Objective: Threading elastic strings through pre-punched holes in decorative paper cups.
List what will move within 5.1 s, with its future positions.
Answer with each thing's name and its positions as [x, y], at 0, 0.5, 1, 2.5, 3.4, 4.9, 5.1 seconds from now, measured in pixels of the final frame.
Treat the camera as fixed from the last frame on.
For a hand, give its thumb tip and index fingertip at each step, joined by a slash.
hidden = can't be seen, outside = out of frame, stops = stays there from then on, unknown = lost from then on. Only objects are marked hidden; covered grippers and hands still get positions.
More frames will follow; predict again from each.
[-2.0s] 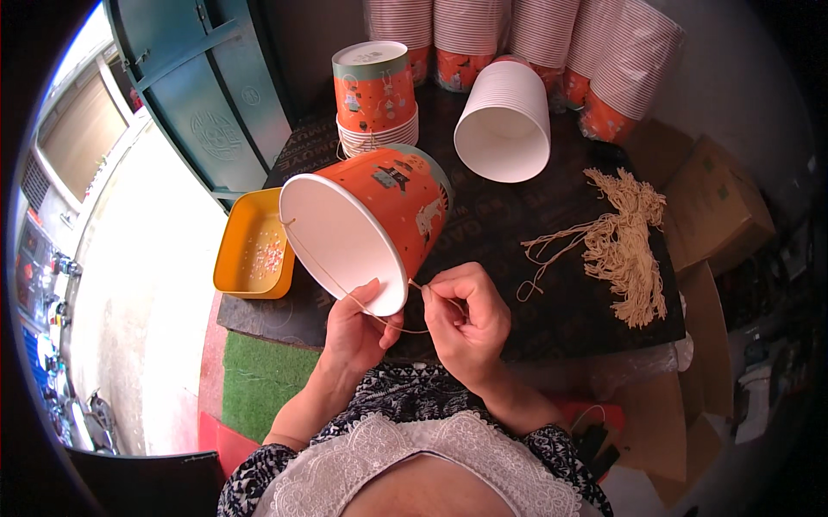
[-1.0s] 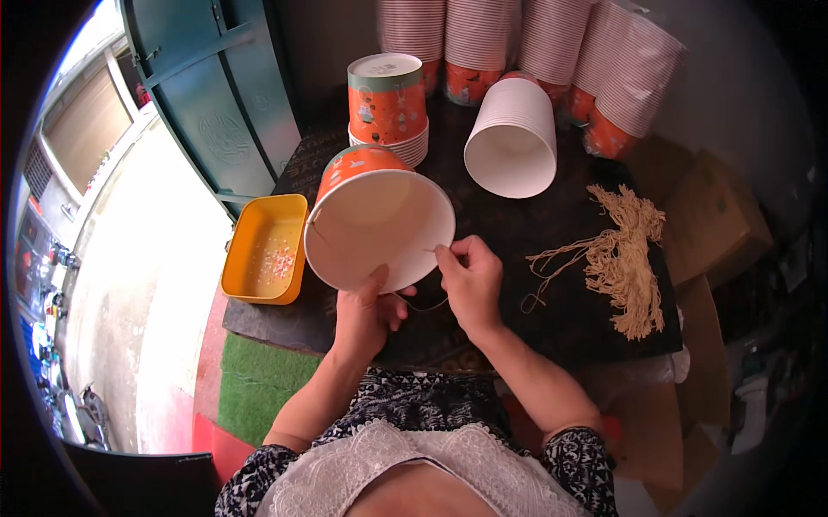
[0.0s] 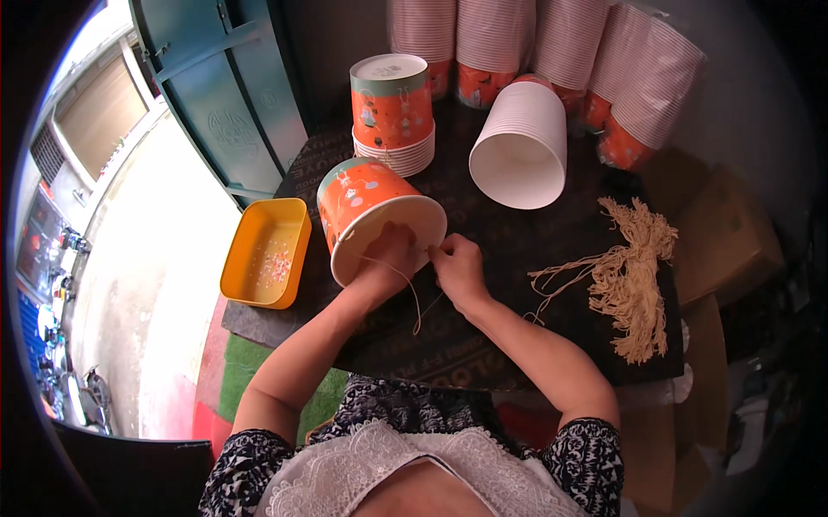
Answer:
orange patterned paper cup: [378, 216] [380, 214] [397, 212] [406, 207] stops
beige elastic string: [418, 310] [415, 307] [426, 286] [435, 259] [431, 251] [426, 279] [431, 270]
left hand: [413, 248]/[409, 244] [423, 249]/[415, 251] [429, 250]/[422, 249] [436, 241]/[434, 254] [443, 257]/[439, 253] [440, 252]/[436, 252] [444, 250]/[437, 253]
right hand: [429, 248]/[434, 254] [427, 249]/[434, 253] [445, 263]/[445, 251] [456, 259]/[459, 255] [422, 288]/[428, 288] [447, 250]/[451, 246] [450, 251]/[452, 248]

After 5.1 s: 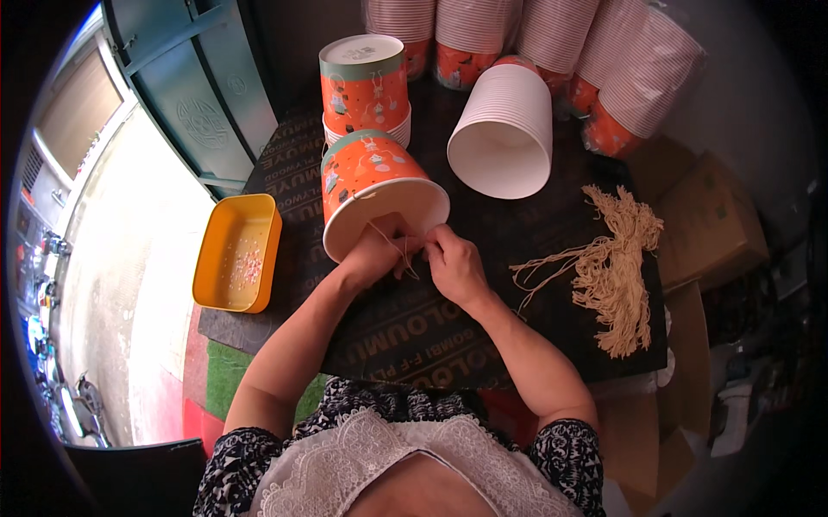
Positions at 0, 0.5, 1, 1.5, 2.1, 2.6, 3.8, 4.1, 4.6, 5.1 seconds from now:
left hand: [421, 242]/[414, 245] [412, 248]/[408, 249] [418, 244]/[418, 238] [415, 243]/[410, 236] [419, 248]/[410, 243] [411, 244]/[411, 239] [413, 243]/[413, 240] [404, 240]/[403, 235] [417, 237]/[417, 248] [420, 242]/[415, 252]
right hand: [428, 244]/[430, 240] [428, 236]/[427, 231] [430, 239]/[427, 231] [437, 235]/[427, 225] [432, 246]/[430, 239] [432, 249]/[431, 241] [429, 255]/[430, 250] [436, 262]/[428, 256] stops

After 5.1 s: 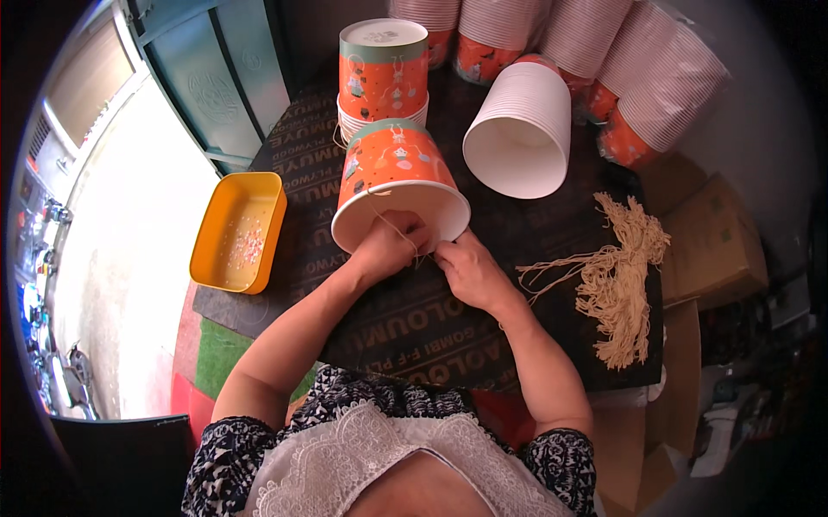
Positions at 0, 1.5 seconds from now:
beige elastic string: [413, 246] [457, 217]
right hand: [441, 259]/[436, 251] [484, 225]/[481, 234]

